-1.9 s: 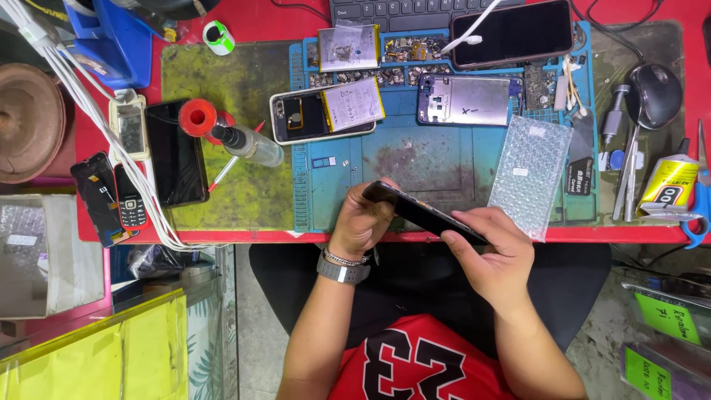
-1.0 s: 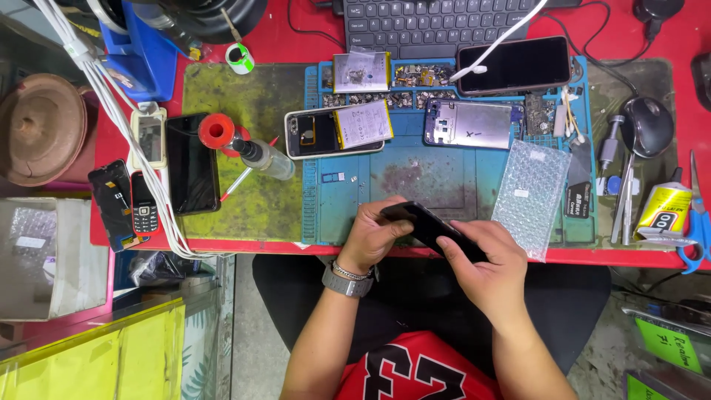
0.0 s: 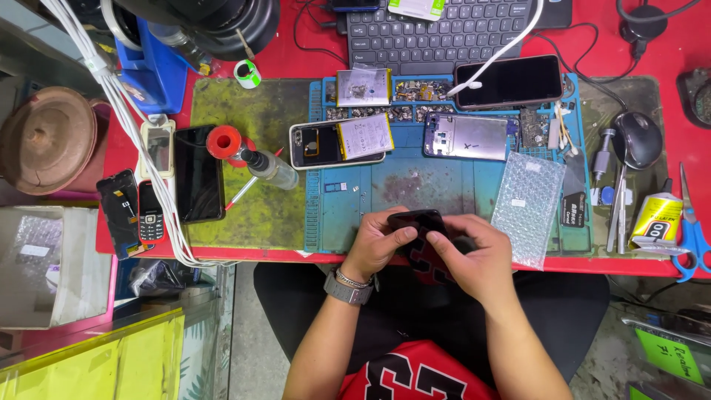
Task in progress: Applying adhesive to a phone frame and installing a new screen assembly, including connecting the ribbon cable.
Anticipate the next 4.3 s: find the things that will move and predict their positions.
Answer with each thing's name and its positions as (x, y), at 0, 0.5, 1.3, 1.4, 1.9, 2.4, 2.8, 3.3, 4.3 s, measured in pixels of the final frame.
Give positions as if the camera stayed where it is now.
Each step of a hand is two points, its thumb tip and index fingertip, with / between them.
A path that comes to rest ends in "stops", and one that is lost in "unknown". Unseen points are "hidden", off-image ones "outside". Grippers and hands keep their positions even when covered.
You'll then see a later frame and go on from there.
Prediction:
black phone screen assembly: (427, 240) (424, 240) (437, 271) (438, 277) (443, 277) (442, 278) (440, 277) (427, 237) (537, 205)
left hand: (417, 229)/(415, 235) (419, 225)/(421, 238) (437, 253)/(432, 267) (443, 264)/(437, 271) (449, 274)/(450, 263) (448, 279)/(451, 269) (447, 280)/(448, 271) (500, 272)/(477, 273) (488, 221)/(496, 198)
right hand: (430, 233)/(436, 223) (433, 224)/(432, 220) (443, 270)/(443, 267) (448, 278)/(446, 275) (460, 279)/(470, 246) (464, 272)/(471, 263) (463, 270)/(474, 268) (499, 259)/(507, 254) (498, 212)/(510, 202)

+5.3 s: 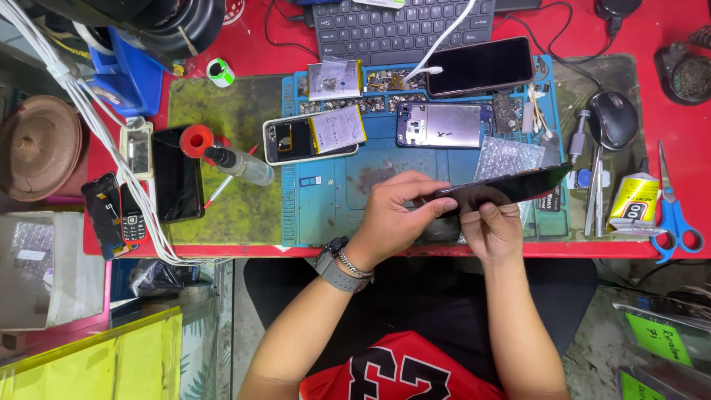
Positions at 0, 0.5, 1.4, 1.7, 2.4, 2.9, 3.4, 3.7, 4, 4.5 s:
black phone screen assembly: (494, 190) (495, 192) (451, 203) (448, 206) (441, 209) (433, 218) (424, 214) (416, 203) (389, 203) (375, 214)
clear bubble wrap sleeve: (508, 164) (508, 164) (508, 164) (508, 164) (508, 164) (508, 164) (508, 164) (508, 164) (508, 164) (502, 191)
left hand: (453, 203)/(451, 182) (447, 200)/(445, 186) (437, 206)/(431, 187) (433, 200)/(432, 197) (431, 198)/(428, 189) (441, 203)/(438, 190) (426, 195)/(423, 186) (414, 190)/(410, 182) (377, 186)/(374, 182) (360, 197)/(356, 196)
right hand: (483, 206)/(479, 196) (479, 208)/(476, 197) (441, 231)/(443, 218) (439, 231)/(440, 219) (437, 229)/(435, 218) (446, 225)/(438, 219) (438, 222)/(435, 201) (442, 217)/(444, 191) (483, 200)/(481, 192) (468, 212)/(503, 198)

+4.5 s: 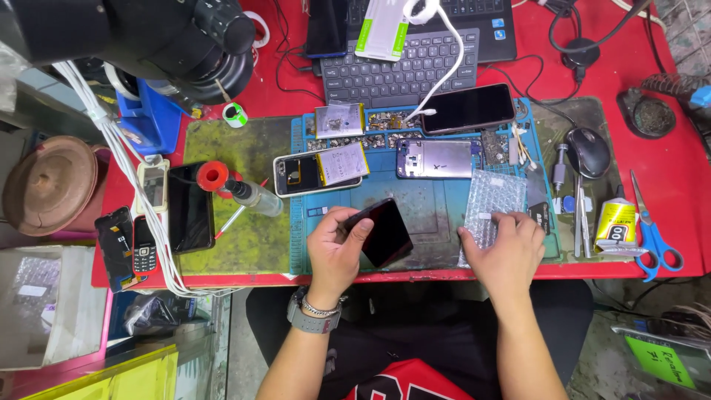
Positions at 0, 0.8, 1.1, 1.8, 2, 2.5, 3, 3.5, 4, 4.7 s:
black phone screen assembly: (381, 232) (371, 240) (371, 242) (360, 242) (368, 243) (369, 245) (377, 246) (393, 242) stops
clear bubble wrap sleeve: (494, 211) (490, 211) (494, 211) (456, 232) (458, 230) (469, 231) (478, 231) stops
left hand: (367, 217)/(363, 216) (355, 226)/(351, 226) (353, 227)/(349, 227) (339, 226)/(337, 228) (350, 226)/(347, 227) (350, 227)/(348, 229) (360, 227)/(357, 227) (380, 222)/(377, 222) (374, 225)/(371, 225) (378, 228)/(375, 228)
right hand: (465, 233)/(496, 219) (461, 243)/(483, 224) (487, 231)/(490, 231) (478, 256)/(471, 251) (477, 255)/(473, 250) (481, 259)/(477, 254) (474, 232)/(476, 242) (444, 202)/(435, 196) (445, 200)/(436, 216) (454, 202)/(448, 237)

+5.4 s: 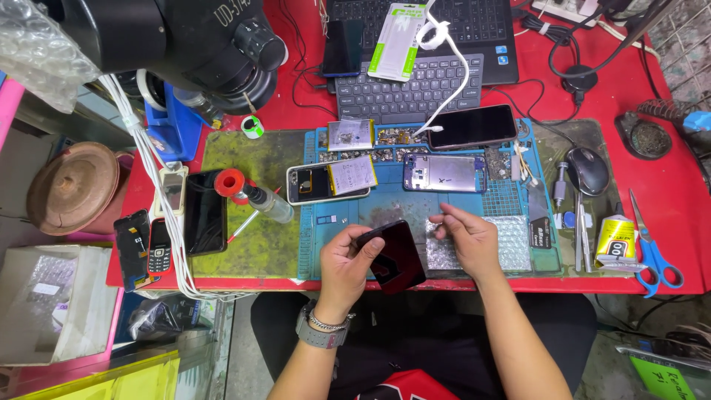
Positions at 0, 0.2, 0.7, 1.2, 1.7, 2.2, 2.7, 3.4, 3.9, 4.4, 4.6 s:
black phone screen assembly: (392, 256) (393, 257) (413, 267) (422, 268) (424, 270) (427, 269) (425, 271) (431, 268) (437, 264) (434, 264) (429, 265)
left hand: (382, 236)/(379, 238) (382, 237)/(380, 238) (415, 258)/(410, 249) (421, 256)/(421, 248) (414, 254)/(423, 247) (407, 262)/(420, 244) (416, 264)/(418, 250) (393, 250)/(404, 227) (398, 248)/(384, 272) (434, 264)/(426, 236) (436, 264)/(431, 247)
right hand: (446, 219)/(442, 205) (439, 223)/(440, 215) (423, 260)/(425, 238) (430, 258)/(429, 248) (436, 253)/(432, 246) (440, 254)/(437, 246) (436, 260)/(434, 253) (449, 253)/(447, 245) (455, 247)/(455, 239) (442, 257)/(441, 249) (437, 260)/(436, 253)

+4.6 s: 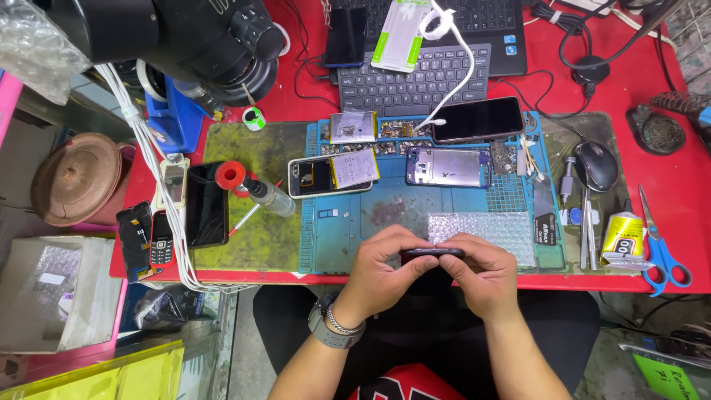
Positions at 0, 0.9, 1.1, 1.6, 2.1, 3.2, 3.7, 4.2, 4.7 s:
black phone screen assembly: (431, 260) (423, 267) (420, 269) (419, 267) (417, 273) (423, 273) (425, 274) (425, 273) (415, 271)
left hand: (439, 259)/(434, 243) (429, 260)/(426, 249) (426, 260)/(424, 251) (405, 242)/(406, 236) (413, 264)/(409, 244) (403, 267)/(399, 255) (403, 267)/(399, 257) (401, 266)/(395, 255) (409, 274)/(405, 263)
right hand: (440, 255)/(439, 248) (442, 256)/(431, 252) (444, 258)/(430, 252) (434, 270)/(425, 255) (430, 284)/(423, 277) (446, 282)/(448, 271) (446, 282)/(448, 270) (442, 283)/(449, 264) (433, 275)/(439, 268)

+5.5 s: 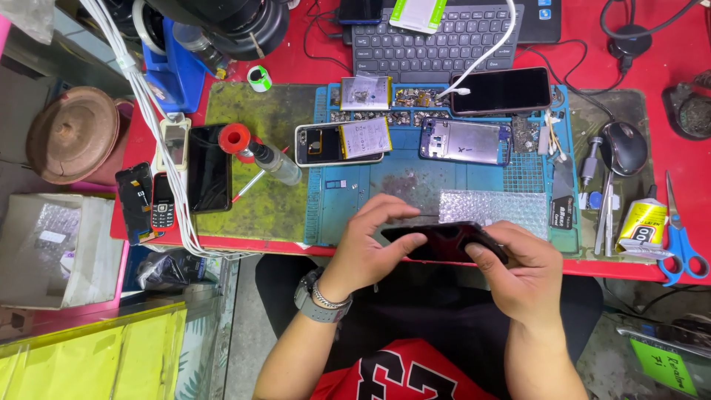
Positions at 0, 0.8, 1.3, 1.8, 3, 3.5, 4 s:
black phone screen assembly: (442, 242) (452, 252) (446, 254) (441, 258) (433, 260) (430, 253) (429, 253)
left hand: (424, 237)/(418, 211) (440, 243)/(442, 232) (447, 256)/(447, 238) (437, 242)/(436, 231) (437, 242)/(437, 231) (434, 243)/(435, 233) (427, 245)/(432, 237)
right hand: (472, 245)/(474, 241) (457, 256)/(457, 245) (451, 260)/(453, 249) (465, 256)/(463, 239) (469, 240)/(463, 234) (456, 236)/(456, 233) (454, 237)/(453, 238)

